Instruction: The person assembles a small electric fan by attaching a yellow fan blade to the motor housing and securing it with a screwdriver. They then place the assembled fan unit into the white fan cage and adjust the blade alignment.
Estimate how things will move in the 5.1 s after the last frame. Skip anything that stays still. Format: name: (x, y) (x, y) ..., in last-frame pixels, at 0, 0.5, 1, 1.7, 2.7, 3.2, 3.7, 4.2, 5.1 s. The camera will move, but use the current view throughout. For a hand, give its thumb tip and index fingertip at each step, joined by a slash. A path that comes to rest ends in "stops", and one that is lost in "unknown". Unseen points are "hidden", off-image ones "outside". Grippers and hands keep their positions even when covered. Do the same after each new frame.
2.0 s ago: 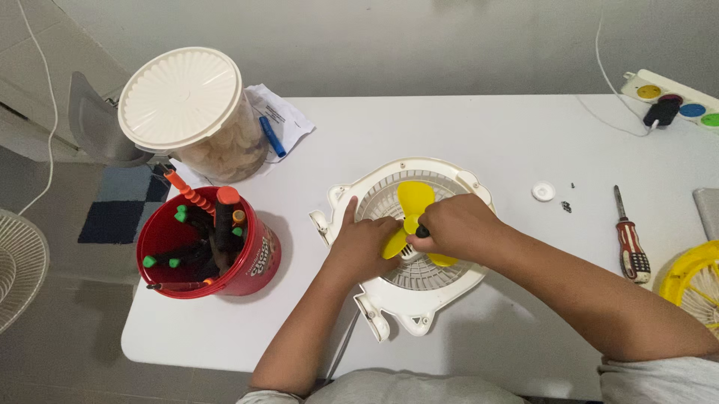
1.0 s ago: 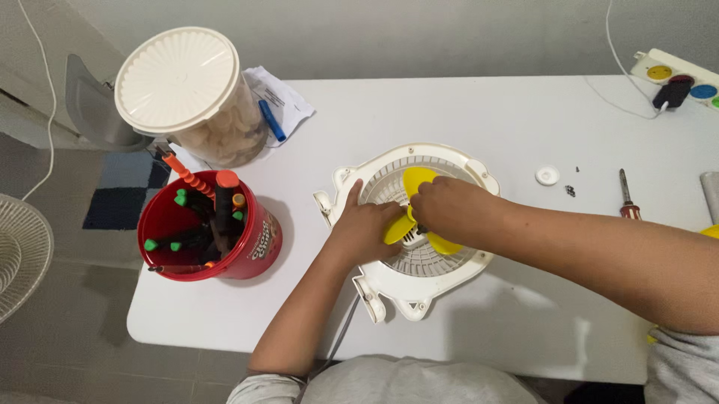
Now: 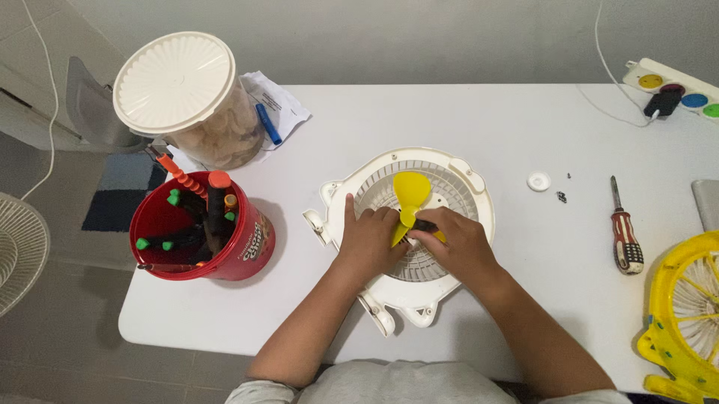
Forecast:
right hand: (411, 237)/(419, 216) (409, 247)/(412, 227) (408, 250)/(411, 226) (408, 233)/(404, 211) (413, 230)/(406, 208) (410, 237)/(406, 212) (419, 234)/(419, 212) (419, 234)/(420, 212) (413, 239)/(407, 219)

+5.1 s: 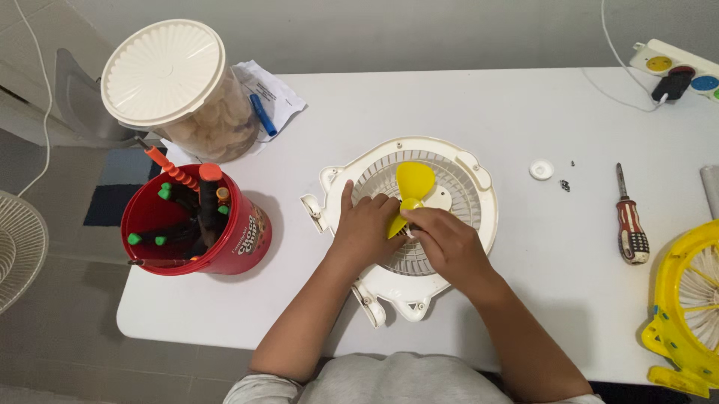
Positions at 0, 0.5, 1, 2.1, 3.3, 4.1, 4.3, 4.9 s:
white fan housing with yellow blade: (416, 218) (415, 219) (416, 218) (417, 219) (426, 236) stops
small black and yellow screwdriver: (415, 228) (422, 222) (420, 221) (417, 228) (428, 239) stops
left hand: (404, 241)/(396, 212) (404, 242)/(397, 210) (403, 243)/(397, 210) (406, 243)/(399, 210) (412, 260)/(408, 225) (416, 257)/(407, 225) (413, 260)/(407, 224) (411, 261)/(405, 227)
right hand: (412, 232)/(406, 212) (416, 230)/(415, 209) (419, 227)/(416, 206) (404, 244)/(413, 214) (418, 244)/(419, 222) (415, 253)/(424, 224) (421, 243)/(427, 214) (426, 243)/(420, 219)

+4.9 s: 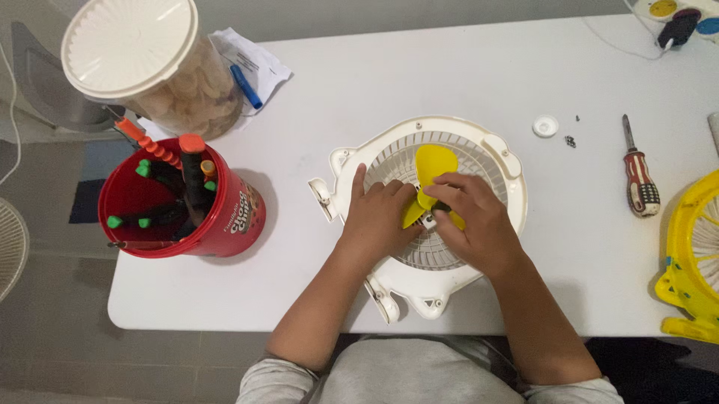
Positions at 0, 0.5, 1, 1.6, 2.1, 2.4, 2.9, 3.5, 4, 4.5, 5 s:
small black and yellow screwdriver: (439, 209) (435, 214) (448, 203) (448, 201) (448, 200) (446, 204) (444, 205) (450, 207) (456, 204) (588, 195) (576, 213)
screwdriver with stars-and-stripes handle: (638, 173) (638, 173) (638, 173) (638, 173) (638, 173) (638, 173) (638, 173) (638, 173) (638, 173) (638, 173) (645, 157)
right hand: (437, 214)/(431, 188) (425, 227)/(435, 192) (438, 214)/(442, 183) (434, 222)/(447, 179) (439, 215)/(444, 181) (432, 219)/(439, 185) (436, 219)/(437, 190) (450, 221)/(447, 194) (459, 214)/(463, 190) (578, 212)/(598, 216) (626, 189)/(655, 163)

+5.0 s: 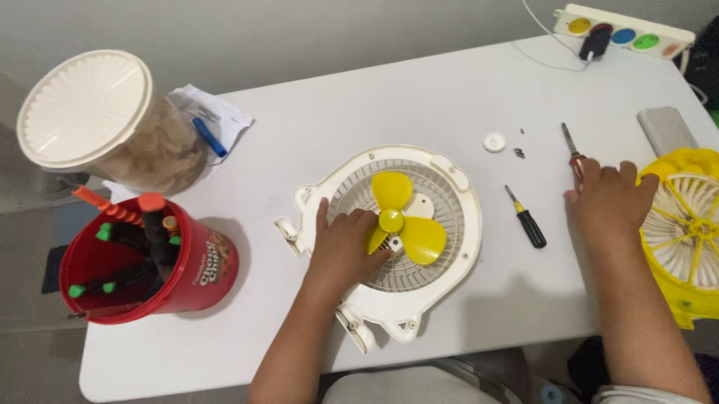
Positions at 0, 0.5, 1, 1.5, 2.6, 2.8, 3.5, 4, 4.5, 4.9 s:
screwdriver with stars-and-stripes handle: (579, 166) (580, 150) (492, 215) (409, 230) (415, 226) (413, 227) (403, 219) (407, 214) (419, 216) (410, 217)
right hand: (571, 195)/(590, 170) (579, 176)/(603, 159) (525, 216)/(555, 167) (417, 250)/(436, 202) (431, 245)/(453, 199) (426, 245)/(449, 201) (414, 234)/(409, 186) (402, 229)/(427, 183) (406, 224)/(439, 174) (397, 238)/(427, 185)

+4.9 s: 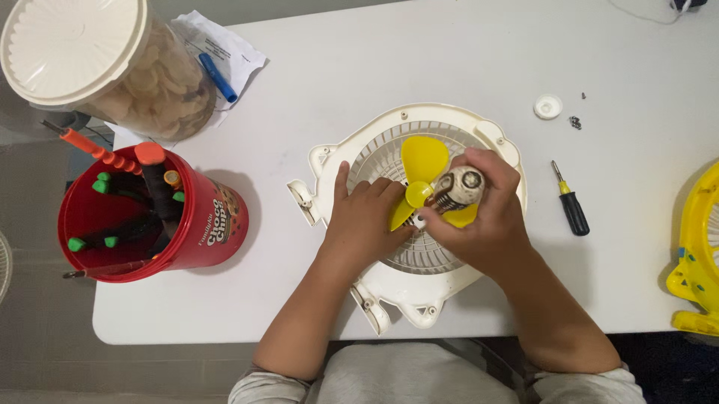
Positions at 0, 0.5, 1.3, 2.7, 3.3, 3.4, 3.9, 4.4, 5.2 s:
white fan housing with yellow blade: (422, 204) (423, 204) (423, 205) (422, 199) (415, 202) (414, 202) (421, 211) (417, 196) (429, 189)
small black and yellow screwdriver: (571, 203) (571, 203) (571, 203) (571, 203) (571, 203) (571, 203) (584, 204) (639, 191) (444, 189)
screwdriver with stars-and-stripes handle: (449, 193) (449, 196) (447, 197) (673, 184) (657, 180) (633, 175) stops
left hand: (414, 233)/(403, 194) (413, 234)/(403, 196) (413, 234)/(403, 199) (431, 276)/(397, 210) (353, 270)/(353, 241) (352, 277)/(352, 248) (397, 357)/(416, 318) (471, 306)/(500, 283) (405, 233)/(388, 171)
right hand: (425, 212)/(470, 153) (422, 203)/(464, 159) (432, 212)/(456, 164) (643, 198)/(678, 213) (610, 194)/(628, 196) (594, 205)/(616, 198) (579, 215)/(598, 206) (656, 209)/(664, 198) (437, 197)/(440, 170)

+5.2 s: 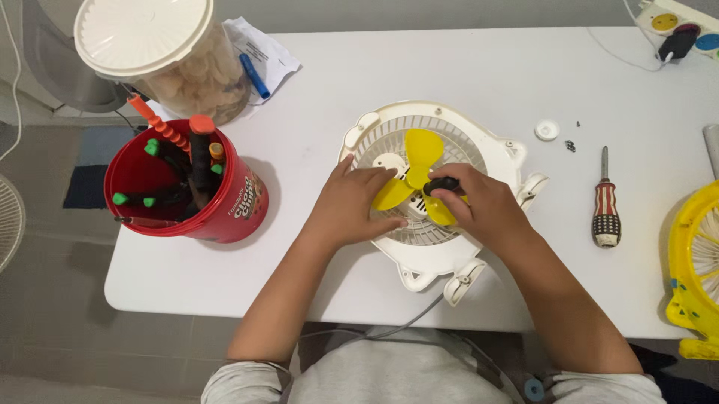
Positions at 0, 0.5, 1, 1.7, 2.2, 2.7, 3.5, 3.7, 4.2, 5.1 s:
white fan housing with yellow blade: (427, 187) (415, 188) (411, 191) (407, 188) (409, 184) (408, 179) stops
small black and yellow screwdriver: (440, 186) (422, 198) hidden hidden hidden hidden hidden hidden (416, 186) (419, 183)
left hand: (402, 225)/(391, 168) (420, 240)/(392, 186) (396, 242)/(389, 186) (403, 234)/(387, 193) (404, 231)/(387, 190) (409, 229)/(390, 187) (393, 227)/(385, 185) (394, 228)/(384, 182) stops
right hand: (434, 194)/(439, 170) (417, 207)/(429, 192) (401, 199)/(414, 186) (405, 199)/(436, 189) (405, 198)/(442, 190) (417, 195)/(445, 185) (421, 185)/(416, 179) (415, 191)/(401, 180) (416, 195)/(414, 171) (420, 195)/(421, 168)

